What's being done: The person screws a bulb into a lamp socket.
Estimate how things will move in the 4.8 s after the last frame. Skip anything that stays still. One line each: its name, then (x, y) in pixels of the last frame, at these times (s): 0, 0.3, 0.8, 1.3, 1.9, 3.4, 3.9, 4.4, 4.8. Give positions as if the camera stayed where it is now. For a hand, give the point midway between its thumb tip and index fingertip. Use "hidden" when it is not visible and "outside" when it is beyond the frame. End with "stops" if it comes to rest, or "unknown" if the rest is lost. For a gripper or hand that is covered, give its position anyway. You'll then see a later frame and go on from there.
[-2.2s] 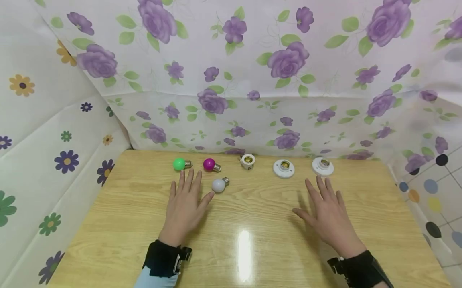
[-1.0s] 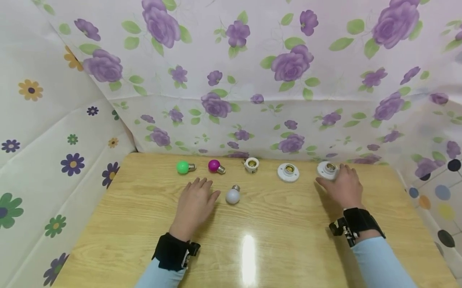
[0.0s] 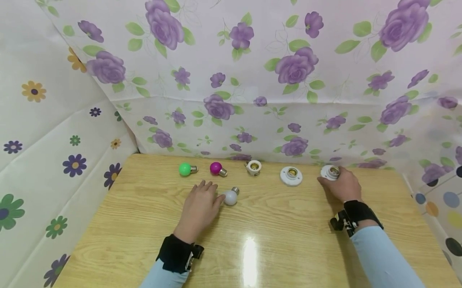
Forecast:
white light bulb: (231, 197) (231, 197) (231, 197) (236, 201) (240, 204) (248, 191) (243, 185) (249, 177) (262, 176)
round white lamp socket: (331, 173) (330, 175) (321, 179) (303, 194) (296, 200) (291, 202) (286, 200) (280, 201) (277, 201)
left hand: (218, 190) (217, 189) (217, 188) (220, 189) (233, 193) (234, 187) (236, 185) (242, 183) (250, 185)
right hand: (323, 172) (323, 174) (315, 177) (296, 191) (290, 198) (284, 200) (280, 200) (274, 200) (272, 200)

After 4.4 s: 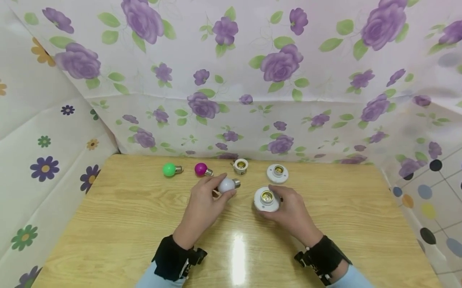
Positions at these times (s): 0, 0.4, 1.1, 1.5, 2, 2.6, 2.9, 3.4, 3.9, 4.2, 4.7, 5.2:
white light bulb: (228, 186) (238, 185) (256, 189) (258, 190) (260, 192) (258, 190) (258, 190) (258, 191) (259, 191) (258, 191) stops
left hand: (228, 183) (236, 185) (254, 187) (256, 189) (259, 191) (257, 189) (257, 188) (260, 188) (260, 189) (260, 189) (258, 187) (258, 184)
right hand: (261, 199) (259, 199) (253, 198) stops

